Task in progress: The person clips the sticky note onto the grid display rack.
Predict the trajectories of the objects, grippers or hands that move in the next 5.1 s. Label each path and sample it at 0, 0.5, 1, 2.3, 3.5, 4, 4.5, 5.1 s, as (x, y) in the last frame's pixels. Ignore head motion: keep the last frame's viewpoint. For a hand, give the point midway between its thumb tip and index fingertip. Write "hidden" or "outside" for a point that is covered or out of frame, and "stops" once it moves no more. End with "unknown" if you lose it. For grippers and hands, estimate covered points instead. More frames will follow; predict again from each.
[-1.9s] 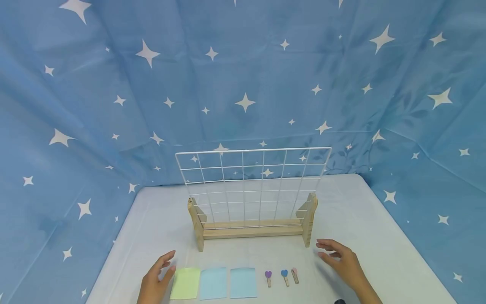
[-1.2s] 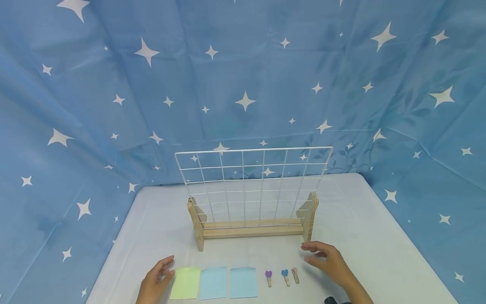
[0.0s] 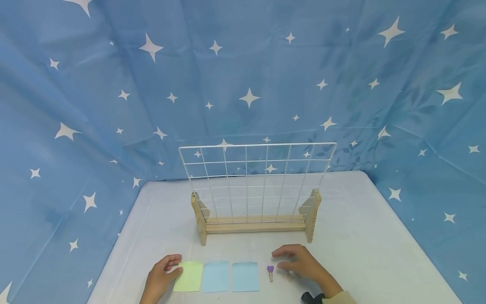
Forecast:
green sticky note: (189, 277) (189, 277) (189, 277) (186, 269) (192, 262) (195, 259) (196, 255) (200, 251)
wooden clip with purple heart: (270, 272) (270, 272) (271, 273) (272, 260) (277, 245) (276, 242) (273, 239) (274, 234)
left hand: (185, 265) (184, 266) (183, 266) (178, 260) (184, 251) (186, 249) (187, 245) (191, 240)
right hand: (279, 262) (273, 267) (272, 271) (278, 259) (279, 245) (278, 241) (276, 238) (275, 233)

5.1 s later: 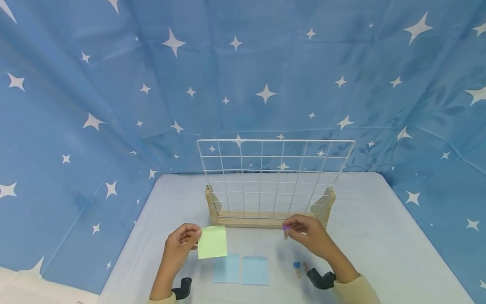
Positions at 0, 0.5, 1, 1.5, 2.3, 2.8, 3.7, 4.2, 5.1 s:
green sticky note: (213, 242) (218, 237) (221, 233) (223, 227) (227, 215) (227, 209) (227, 199) (230, 194) (234, 188)
wooden clip with purple heart: (286, 231) (286, 225) (283, 220) (280, 215) (272, 209) (269, 203) (262, 194) (260, 191) (255, 183)
left hand: (205, 231) (210, 226) (213, 222) (214, 216) (218, 204) (218, 198) (218, 189) (220, 184) (225, 177)
right hand: (288, 230) (287, 224) (285, 219) (282, 214) (275, 207) (271, 202) (267, 193) (264, 189) (259, 182)

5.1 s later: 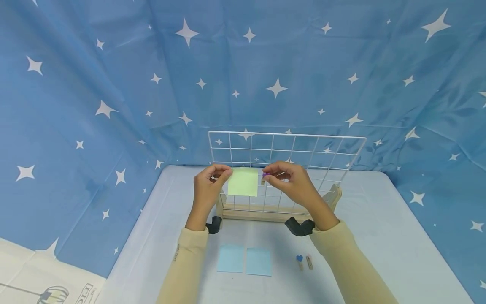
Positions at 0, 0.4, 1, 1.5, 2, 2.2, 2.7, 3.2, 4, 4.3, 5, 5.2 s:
green sticky note: (243, 182) (242, 177) (242, 173) (242, 172) (242, 169) (241, 168) (240, 166) (240, 164) (240, 162) (240, 161) stops
wooden clip with purple heart: (264, 177) (261, 173) (259, 168) (257, 164) (256, 159) (255, 157) (252, 153) (249, 150) (246, 146) (244, 147) stops
left hand: (234, 170) (234, 167) (233, 162) (233, 161) (232, 159) (232, 158) (231, 155) (230, 154) (230, 152) stops
right hand: (268, 176) (266, 173) (263, 166) (261, 162) (261, 157) (260, 156) (257, 152) (254, 149) (251, 145) (248, 144) stops

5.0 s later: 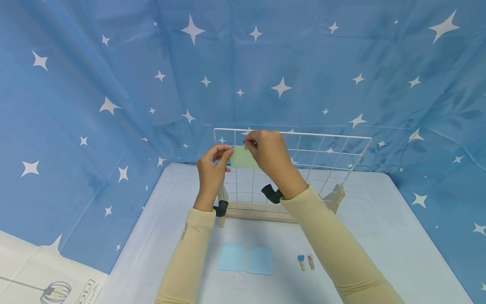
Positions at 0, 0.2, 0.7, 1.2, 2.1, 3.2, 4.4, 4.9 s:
left hand: (236, 149) (236, 149) (234, 150) (232, 151) (235, 166) (237, 186) (236, 204) (234, 211)
right hand: (248, 142) (252, 141) (257, 144) (261, 150) (273, 167) (288, 183) (299, 201) (301, 207)

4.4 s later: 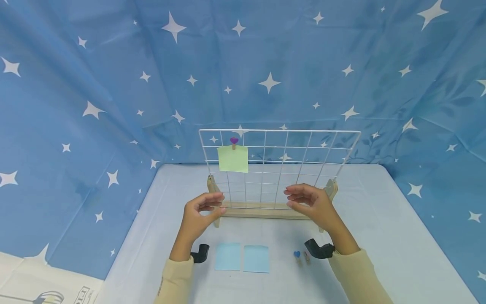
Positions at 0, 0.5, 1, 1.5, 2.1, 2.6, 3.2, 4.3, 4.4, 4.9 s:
left hand: (226, 204) (226, 211) (226, 216) (226, 219) (226, 224) (226, 227) (226, 230) (224, 238) (224, 239) (223, 243)
right hand: (291, 198) (293, 205) (296, 211) (297, 215) (300, 221) (301, 227) (301, 234) (301, 246) (301, 247) (300, 256)

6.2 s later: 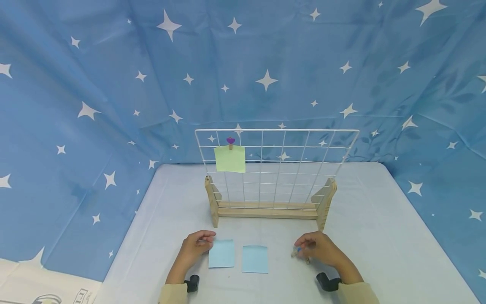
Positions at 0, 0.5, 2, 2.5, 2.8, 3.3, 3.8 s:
light blue sticky note: (222, 253) (225, 249) (230, 244) (233, 244) (234, 241) (237, 239) (240, 236)
wooden clip with blue heart: (295, 252) (297, 243) (303, 231) (305, 228) (305, 227) (307, 224) (307, 222)
left hand: (217, 241) (219, 239) (224, 233) (226, 233) (226, 230) (229, 229) (232, 225)
right hand: (302, 252) (301, 242) (307, 229) (307, 228) (308, 226) (310, 224) (311, 221)

